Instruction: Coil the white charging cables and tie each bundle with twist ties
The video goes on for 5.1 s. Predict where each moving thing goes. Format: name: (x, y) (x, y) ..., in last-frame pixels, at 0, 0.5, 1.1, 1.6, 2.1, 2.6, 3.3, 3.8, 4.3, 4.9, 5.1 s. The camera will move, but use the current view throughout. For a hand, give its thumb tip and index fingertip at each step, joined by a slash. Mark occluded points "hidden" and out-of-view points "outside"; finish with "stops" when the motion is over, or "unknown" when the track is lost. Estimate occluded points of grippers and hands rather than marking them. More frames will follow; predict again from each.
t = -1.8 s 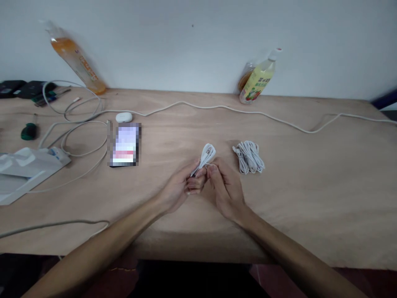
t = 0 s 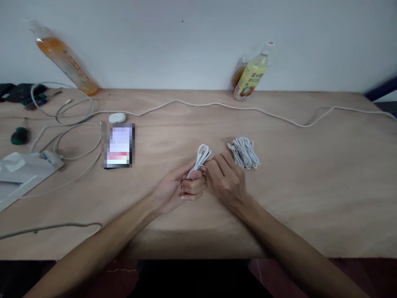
coiled white charging cable: (198, 162) (198, 163) (205, 175) (207, 183) (207, 183) (204, 176) (201, 165) (198, 163) (194, 164) (193, 160) (196, 160)
left hand: (197, 160)/(189, 180) (198, 160)/(188, 180) (206, 171)/(198, 190) (208, 184)/(203, 190) (206, 185)/(199, 190) (206, 178)/(198, 186) (204, 172)/(207, 159) (203, 167)/(202, 158) (201, 166)/(199, 166) (199, 163)/(196, 160) (201, 163)/(199, 161)
right hand: (202, 164)/(202, 177) (204, 164)/(199, 178) (209, 165)/(208, 182) (203, 167)/(210, 185) (204, 168)/(208, 182) (207, 169)/(208, 177) (202, 162)/(203, 166) (201, 161)/(201, 167) (198, 166)/(199, 172) (199, 162)/(199, 171) (200, 161)/(202, 170)

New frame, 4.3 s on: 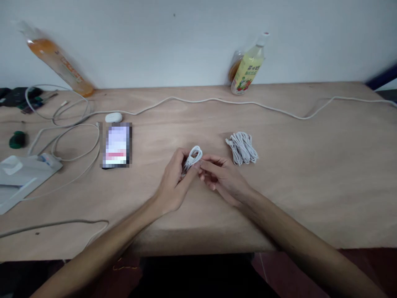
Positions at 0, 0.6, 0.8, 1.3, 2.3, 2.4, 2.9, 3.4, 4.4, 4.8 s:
coiled white charging cable: (191, 161) (190, 157) (192, 157) (191, 157) (196, 161) (196, 162) (193, 161) (193, 162) (203, 160) (198, 160)
left hand: (198, 162)/(196, 163) (196, 159)/(193, 156) (198, 159)/(196, 157) (203, 159)/(199, 157) (202, 156)/(203, 161) (204, 156)/(203, 164) (203, 156)/(200, 165) (204, 155)/(200, 168) (202, 165)/(204, 158) (205, 158)/(204, 164)
right hand: (194, 162)/(196, 169) (195, 158)/(196, 167) (197, 157)/(199, 166) (196, 160)/(199, 170) (203, 163)/(198, 168) (204, 163)/(197, 167) (197, 162)/(198, 167) (200, 164)/(197, 173) (202, 153)/(209, 166) (201, 158)/(206, 169)

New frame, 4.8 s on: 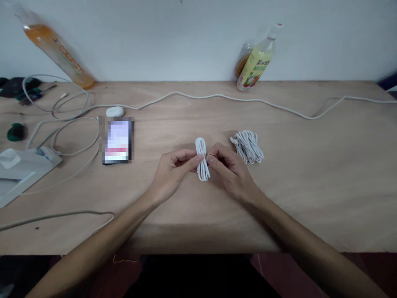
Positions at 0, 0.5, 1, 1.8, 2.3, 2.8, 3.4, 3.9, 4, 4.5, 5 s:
coiled white charging cable: (202, 159) (202, 165) (209, 162) (203, 163) (210, 158) (205, 157) (208, 162) (206, 156) stops
left hand: (211, 157)/(208, 163) (206, 156)/(207, 144) (205, 165)/(211, 156) (211, 161)/(210, 166) (202, 157)/(199, 132) (209, 161)/(208, 161) (212, 163)/(211, 165) (210, 162)/(212, 158) (209, 160)/(211, 157) (209, 156)/(211, 155) (209, 158)/(207, 141)
right hand: (206, 156)/(211, 168) (208, 161)/(209, 173) (208, 152)/(213, 165) (208, 163)/(208, 174) (211, 151)/(217, 165) (207, 155)/(215, 168) (210, 163)/(215, 174) (202, 175)/(208, 163) (202, 175)/(206, 165) (203, 172)/(208, 171) (198, 174)/(210, 169)

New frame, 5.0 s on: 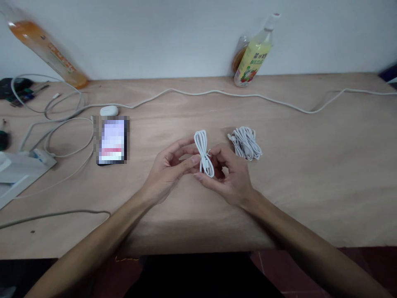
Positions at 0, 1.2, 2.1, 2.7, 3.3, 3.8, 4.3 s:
coiled white charging cable: (204, 155) (206, 158) (198, 158) (204, 161) (205, 163) (205, 164) (202, 159)
left hand: (204, 157)/(202, 139) (206, 165)/(208, 156) (201, 152)/(195, 139) (206, 154)/(201, 156) (207, 155)/(204, 160) (207, 155)/(205, 161) (204, 153)/(197, 156)
right hand: (193, 173)/(206, 167) (197, 169)/(201, 156) (200, 169)/(202, 170) (216, 169)/(209, 172) (217, 170)/(212, 174) (218, 170)/(212, 176) (211, 165)/(211, 173)

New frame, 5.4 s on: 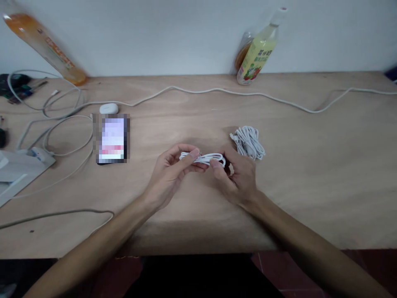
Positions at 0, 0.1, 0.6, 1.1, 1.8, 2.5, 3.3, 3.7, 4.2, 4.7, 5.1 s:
coiled white charging cable: (202, 158) (202, 158) (201, 159) (199, 150) (190, 156) (203, 149) (252, 141) (252, 142) (248, 134) (221, 137) (195, 143)
bunch of coiled white cables: (249, 142) (249, 142) (249, 142) (249, 142) (249, 142) (249, 142) (249, 142) (249, 142) (241, 139) (215, 142) (188, 147)
left hand: (206, 151)/(200, 155) (205, 150)/(200, 156) (204, 151)/(198, 155) (201, 150)/(192, 138) (198, 147)/(187, 130) (182, 138)/(196, 139) (187, 139)/(195, 143) (192, 143)/(196, 146) (196, 150)/(196, 147) (189, 147)/(188, 144) (180, 144)/(181, 143)
right hand: (211, 160)/(210, 168) (210, 161)/(209, 167) (207, 162)/(207, 165) (209, 157)/(209, 155) (195, 165)/(194, 160) (206, 154)/(204, 155) (251, 138)/(253, 142) (272, 133)/(264, 135) (229, 141)/(254, 124) (209, 146)/(221, 134) (182, 151)/(192, 139)

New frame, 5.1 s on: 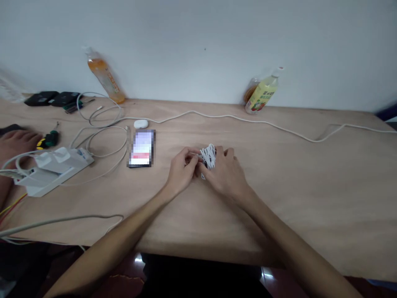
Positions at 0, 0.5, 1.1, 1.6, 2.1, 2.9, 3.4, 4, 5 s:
coiled white charging cable: (211, 156) (211, 161) (210, 161) (210, 161) (211, 160) (212, 160) (206, 154) (197, 154) (184, 157)
left hand: (200, 156)/(201, 154) (196, 157)/(201, 157) (200, 155)/(201, 156) (199, 158)/(195, 157) (204, 164)/(199, 156) (202, 156)/(200, 158) (210, 159)/(202, 160) (198, 156)/(201, 161) (185, 156)/(177, 155)
right hand: (199, 162)/(208, 153) (220, 156)/(215, 154) (220, 158)/(217, 155) (219, 162)/(215, 152) (216, 160)/(214, 153) (222, 156)/(223, 160) (217, 162)/(208, 161) (213, 164)/(201, 159) (213, 164)/(207, 159)

